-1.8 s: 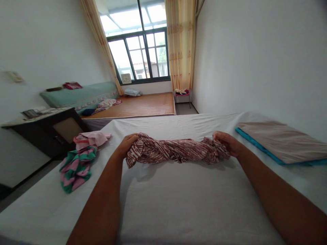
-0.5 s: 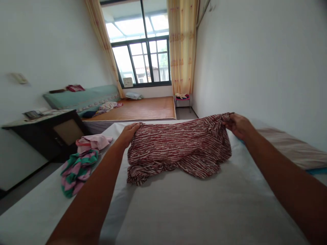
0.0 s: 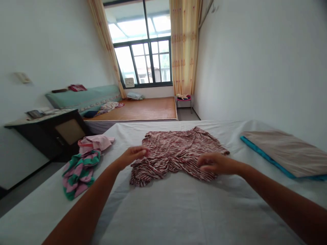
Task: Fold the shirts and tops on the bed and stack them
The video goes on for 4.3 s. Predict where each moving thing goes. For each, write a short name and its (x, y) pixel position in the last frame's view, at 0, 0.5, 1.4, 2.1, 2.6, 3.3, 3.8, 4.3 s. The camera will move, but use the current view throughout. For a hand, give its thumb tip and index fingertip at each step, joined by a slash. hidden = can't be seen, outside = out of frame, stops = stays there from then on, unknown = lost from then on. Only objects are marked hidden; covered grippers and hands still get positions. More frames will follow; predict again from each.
maroon and white patterned top: (178, 151) (180, 148) (178, 147) (185, 175) (185, 179) (182, 156) (183, 158) (187, 166)
left hand: (146, 153)/(149, 151) (145, 150)/(147, 151) (144, 152)/(146, 151) (141, 178)/(141, 183) (140, 177)/(140, 183) (145, 152)/(143, 149) (143, 168)/(143, 155) (133, 178)/(136, 166)
right hand: (203, 168)/(198, 163) (213, 143)/(210, 144) (209, 149)/(207, 148) (236, 207)/(228, 205) (242, 226)/(227, 220) (223, 146)/(221, 151) (215, 170)/(220, 172) (263, 188)/(257, 184)

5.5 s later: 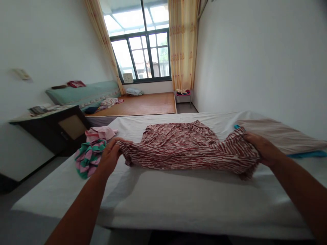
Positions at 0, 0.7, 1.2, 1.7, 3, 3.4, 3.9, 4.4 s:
maroon and white patterned top: (183, 150) (185, 147) (184, 148) (182, 155) (183, 157) (184, 144) (183, 144) (177, 144)
left hand: (124, 145)/(124, 142) (134, 145)/(135, 145) (138, 153)/(140, 152) (138, 165)/(139, 163) (123, 168)/(126, 167) (136, 142)/(137, 145) (137, 140)/(136, 141) (150, 146)/(153, 142)
right hand: (242, 137)/(235, 136) (237, 141)/(234, 142) (242, 156)/(236, 154) (228, 153)/(223, 153) unknown

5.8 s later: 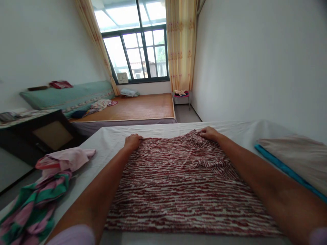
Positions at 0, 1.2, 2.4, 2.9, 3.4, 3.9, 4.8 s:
maroon and white patterned top: (179, 180) (187, 192) (193, 200) (188, 199) (187, 197) (192, 205) (189, 212)
left hand: (140, 140)/(143, 139) (120, 159)/(124, 156) (117, 169)/(121, 164) (106, 179)/(113, 179) (133, 185)/(139, 185) (134, 183)/(137, 184) (162, 204)/(169, 187)
right hand: (199, 134)/(200, 132) (211, 193)/(203, 185) (212, 190)/(206, 185) (215, 187)/(210, 185) (235, 174)/(231, 171) (245, 180)/(242, 185) (195, 193)/(186, 176)

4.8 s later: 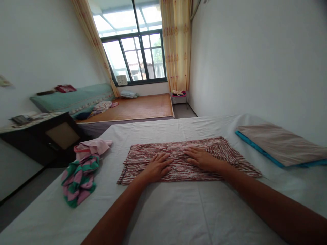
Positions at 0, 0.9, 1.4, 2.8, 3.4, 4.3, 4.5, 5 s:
maroon and white patterned top: (184, 161) (184, 161) (186, 162) (205, 161) (204, 159) (205, 160) (206, 159) (202, 160)
left hand: (168, 168)/(173, 159) (149, 156)/(150, 150) (128, 155)/(127, 151) (186, 152)/(185, 146) (190, 186)/(196, 178) (180, 174)/(182, 163) (179, 174)/(181, 162) (167, 159)/(169, 154)
right hand: (190, 159)/(184, 152) (169, 203)/(156, 186) (198, 153)/(193, 148) (212, 148)/(206, 147) (173, 157)/(169, 148) (161, 144)/(161, 143) (159, 146)/(159, 146) (159, 145)/(156, 147)

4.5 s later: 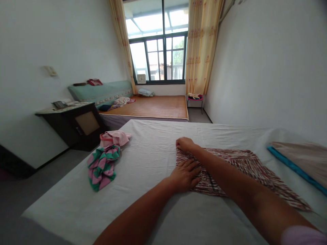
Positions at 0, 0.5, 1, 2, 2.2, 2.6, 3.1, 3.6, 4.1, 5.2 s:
maroon and white patterned top: (232, 171) (230, 171) (231, 173) (233, 174) (223, 173) (221, 174) (242, 179) (257, 181) (250, 179) (256, 178)
left hand: (200, 181)/(202, 169) (187, 163)/(189, 157) (181, 159)/(179, 150) (181, 159)/(185, 152) (172, 154)/(176, 149) (171, 153)/(170, 146) (231, 148)/(233, 144) (236, 159)/(237, 155) (235, 187)/(237, 172) (219, 189)/(238, 189)
right hand: (177, 147)/(177, 147) (179, 146)/(176, 147) (205, 165)/(200, 156) (194, 180)/(187, 178) (185, 179)/(178, 176) (178, 183)/(177, 181) (244, 187)/(242, 183) (297, 169)/(292, 171) (238, 154)/(233, 149) (254, 168)/(251, 162)

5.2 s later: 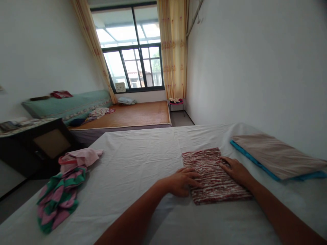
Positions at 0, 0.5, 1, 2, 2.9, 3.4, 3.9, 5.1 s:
maroon and white patterned top: (214, 176) (213, 168) (212, 166) (326, 182) (304, 154) (263, 188) stops
green and pink striped top: (60, 199) (60, 199) (60, 199) (60, 199) (60, 199) (60, 199) (59, 201) (166, 165)
left hand: (189, 193)/(204, 189) (197, 173)/(198, 173) (193, 165)/(195, 165) (218, 146)/(215, 149) (241, 177)/(245, 169) (157, 169)/(159, 163) (73, 179)/(65, 184) (142, 160)/(143, 155)
right hand: (220, 164)/(218, 159) (216, 166)/(213, 159) (213, 185)/(206, 159) (251, 157)/(247, 157) (268, 146)/(263, 140) (198, 162)/(195, 158) (180, 175)/(173, 169) (193, 163)/(191, 157)

